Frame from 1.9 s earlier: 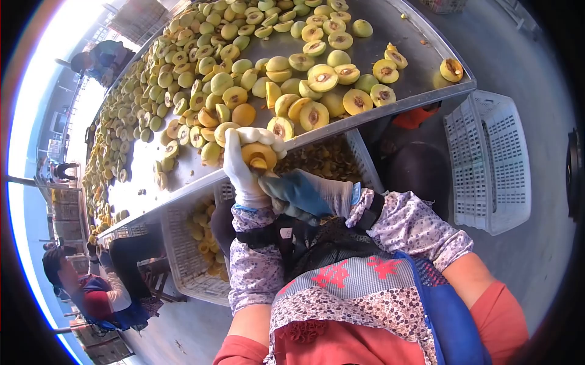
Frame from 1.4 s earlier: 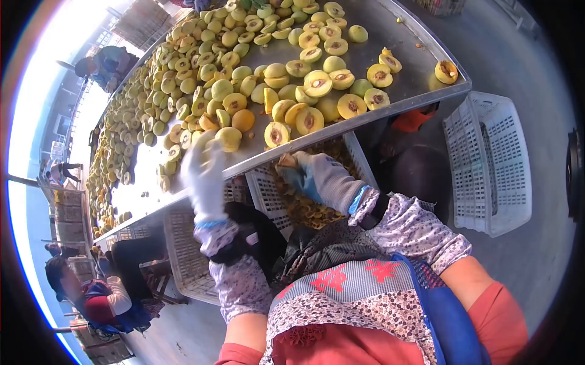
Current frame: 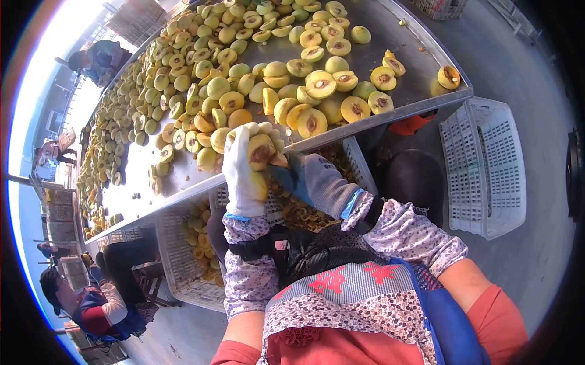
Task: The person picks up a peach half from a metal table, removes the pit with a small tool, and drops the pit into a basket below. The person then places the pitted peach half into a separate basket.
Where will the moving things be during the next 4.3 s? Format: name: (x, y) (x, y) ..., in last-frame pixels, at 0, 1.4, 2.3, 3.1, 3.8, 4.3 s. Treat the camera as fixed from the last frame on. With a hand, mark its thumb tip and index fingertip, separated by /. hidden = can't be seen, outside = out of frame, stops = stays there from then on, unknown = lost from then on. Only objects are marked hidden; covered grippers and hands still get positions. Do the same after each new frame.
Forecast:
small pitting tool with wooden handle: (278, 159) (273, 178) (287, 188) (311, 121) (285, 138) (277, 146)
yellow peach half: (261, 151) (266, 164) (206, 185) hidden hidden hidden
yellow-green peach half: (270, 99) (270, 99) (270, 99) (273, 105) (257, 134) (259, 140)
left hand: (242, 133)/(255, 128) (249, 136)/(272, 130) (202, 161)/(192, 144) (282, 110)/(280, 92) (262, 137)/(246, 120) (244, 126)/(252, 113)
right hand: (272, 168)/(283, 166) (266, 184)/(286, 214) (280, 202)/(286, 190) (301, 135)/(300, 121) (279, 147)/(287, 143) (267, 151)/(271, 162)

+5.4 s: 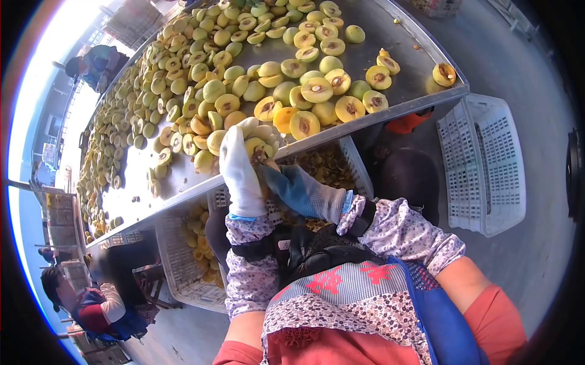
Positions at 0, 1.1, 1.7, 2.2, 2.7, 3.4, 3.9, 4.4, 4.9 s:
small pitting tool with wooden handle: (270, 164) (270, 164) (259, 174) (271, 185) (289, 165) (293, 183) (295, 205) (290, 168) (283, 121)
yellow-green peach half: (259, 151) (263, 150) (260, 162) (181, 184) hidden hidden hidden hidden hidden
orange-yellow peach half: (284, 120) (284, 120) (284, 120) (284, 120) (284, 116) (199, 195) hidden hidden hidden
peach pit: hidden hidden hidden (268, 177) (287, 155) (294, 174) hidden hidden hidden
left hand: (238, 127)/(253, 124) (239, 125)/(261, 121) (240, 133)/(269, 137) (163, 169)/(166, 157) (285, 119)/(277, 96) (198, 176)/(196, 166) (280, 186)/(284, 164) (241, 143)/(243, 125) (284, 107)/(274, 94)
right hand: (256, 172)/(265, 191) (260, 168)/(269, 198) (260, 183)/(279, 218) (269, 188)/(282, 216) (281, 167)/(286, 201) (289, 179)/(293, 214) (293, 190)/(297, 226) (299, 160)/(300, 202) (277, 128)/(278, 148)

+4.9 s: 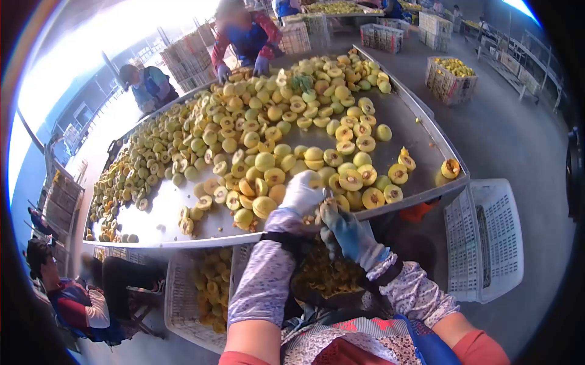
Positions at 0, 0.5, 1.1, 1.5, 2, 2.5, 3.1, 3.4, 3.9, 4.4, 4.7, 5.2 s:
small pitting tool with wooden handle: (328, 203) (306, 218) (299, 230) (302, 232) (307, 229) (304, 233) (303, 239) (300, 256) (308, 246) (315, 221) (342, 203) (317, 217)
yellow peach half: (314, 182) (291, 214) (292, 220) (299, 220) (305, 219) (303, 223) (303, 232) (266, 237) hidden hidden hidden hidden
orange peach half: (278, 193) (278, 193) (278, 193) (278, 193) (278, 193) (278, 193) (278, 193) (278, 193) (284, 194) (315, 206) (315, 202) (306, 206)
left hand: (322, 190)/(316, 177) (279, 201)/(285, 194) (271, 203)/(288, 199) (282, 202)/(302, 204) (292, 203)/(307, 204) (294, 206)/(306, 209) (290, 205)/(306, 219) (249, 216)/(255, 220) (289, 196)/(279, 182) (295, 190)/(286, 175) (318, 206)/(313, 187) (309, 202)/(307, 187)
right hand: (324, 207)/(320, 221) (300, 226)/(305, 226) (294, 239)/(290, 236) (295, 238)/(294, 242) (300, 234)/(295, 243) (293, 238)/(293, 245) (303, 242)/(314, 269) (304, 267)/(306, 260) (309, 256)/(314, 248) (312, 226)/(311, 228) (331, 209)/(328, 215) (312, 222)/(312, 222)

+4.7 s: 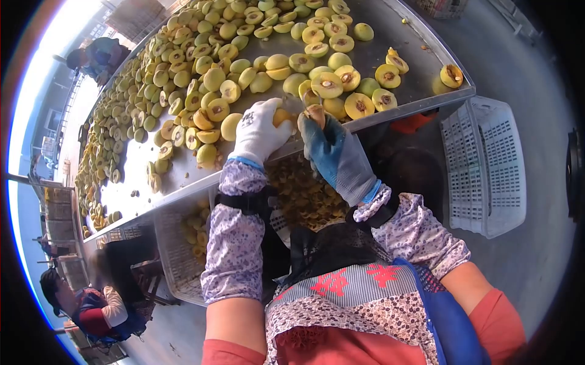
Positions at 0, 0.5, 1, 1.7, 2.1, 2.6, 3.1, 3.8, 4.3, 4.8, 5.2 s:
small pitting tool with wooden handle: (314, 115) (285, 138) (277, 150) (279, 157) (283, 158) (282, 168) (300, 180) (307, 173) (290, 146) (279, 159) (282, 164)
orange peach half: (282, 119) (261, 126) (266, 135) (268, 141) (281, 142) (285, 155) (184, 190) hidden hidden hidden hidden
yellow peach half: (315, 119) (315, 119) (315, 119) (315, 119) (315, 119) (315, 119) (315, 119) (307, 105) (272, 138) (267, 148) (277, 149)
left hand: (289, 123)/(279, 100) (269, 119)/(263, 101) (237, 117)/(265, 109) (239, 121)/(268, 113) (252, 116)/(283, 124) (269, 122)/(296, 142) (173, 172)/(170, 166) (322, 113)/(313, 97) (268, 128)/(269, 115) (243, 122)/(263, 123) (256, 121)/(277, 133)
right hand: (299, 125)/(299, 132) (278, 146)/(281, 146) (266, 161)/(270, 161) (267, 170)/(267, 168) (276, 160)/(290, 194) (276, 172)/(296, 208) (298, 192)/(309, 184) (307, 183)/(318, 174) (282, 154)/(287, 153) (272, 169)/(280, 168) (273, 178)/(279, 188)

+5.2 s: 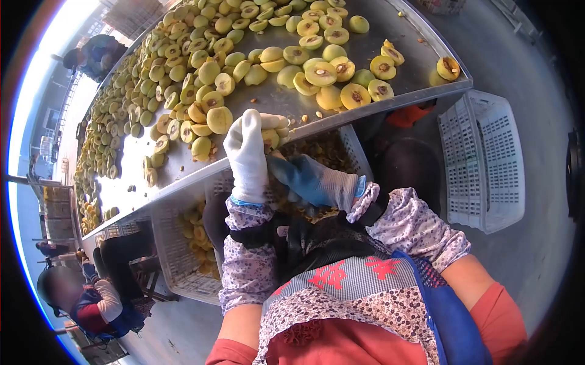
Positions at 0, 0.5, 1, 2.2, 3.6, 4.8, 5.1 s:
small pitting tool with wooden handle: (275, 154) (271, 170) (289, 166) (278, 135) (273, 145) (268, 170) (284, 172)
yellow peach half: (270, 139) (243, 145) hidden hidden hidden hidden hidden
yellow-green peach half: (303, 84) (303, 84) (303, 84) (261, 122) (263, 132) (256, 150) (172, 177)
left hand: (248, 111)/(269, 123) (213, 120)/(232, 125) (251, 104)/(238, 82) (254, 114)/(252, 101) (256, 120)/(265, 113) (221, 114)/(239, 134) (158, 161)/(164, 157)
right hand: (265, 168)/(272, 179) (264, 185)/(272, 185) (289, 178)/(298, 167) (267, 142)/(273, 145) (266, 157)/(257, 157) (257, 188)/(263, 192) (283, 186)/(290, 178)

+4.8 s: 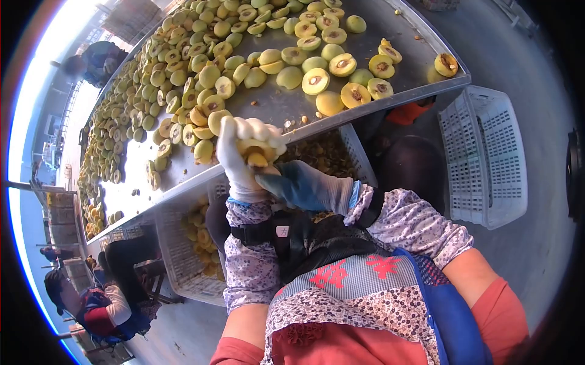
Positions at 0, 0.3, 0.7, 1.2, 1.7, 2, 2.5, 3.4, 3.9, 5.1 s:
small pitting tool with wooden handle: (269, 171) (286, 172) (297, 145) (326, 112) (291, 128) (277, 134) (279, 139) (262, 151) (275, 168) (305, 164)
yellow-green peach half: (257, 151) (175, 180) hidden hidden hidden hidden hidden hidden hidden hidden
yellow-green peach half: (315, 81) (315, 81) (315, 81) (309, 87) (276, 118) (256, 122) (266, 124) (263, 139) (256, 139) hidden
yellow peach half: (330, 103) (330, 103) (330, 103) (330, 103) (330, 103) (330, 103) (330, 103) (330, 103) (330, 103) (284, 83)
left hand: (222, 117)/(240, 137) (161, 165)/(167, 160) (242, 101)/(235, 84) (314, 91)/(305, 72) (247, 102)/(266, 93) (226, 109)/(248, 97) (249, 110)/(254, 105) (248, 108)/(270, 118) (235, 113)/(250, 116) (296, 90)/(294, 79)
right hand: (258, 188)/(265, 192) (284, 186)/(291, 178) (288, 151)/(290, 152) (313, 117)/(313, 121) (280, 133)/(281, 134) (268, 142)/(276, 141) (276, 160)/(262, 141) (263, 152)/(280, 188) (266, 184)/(270, 183) (312, 176)/(321, 169)

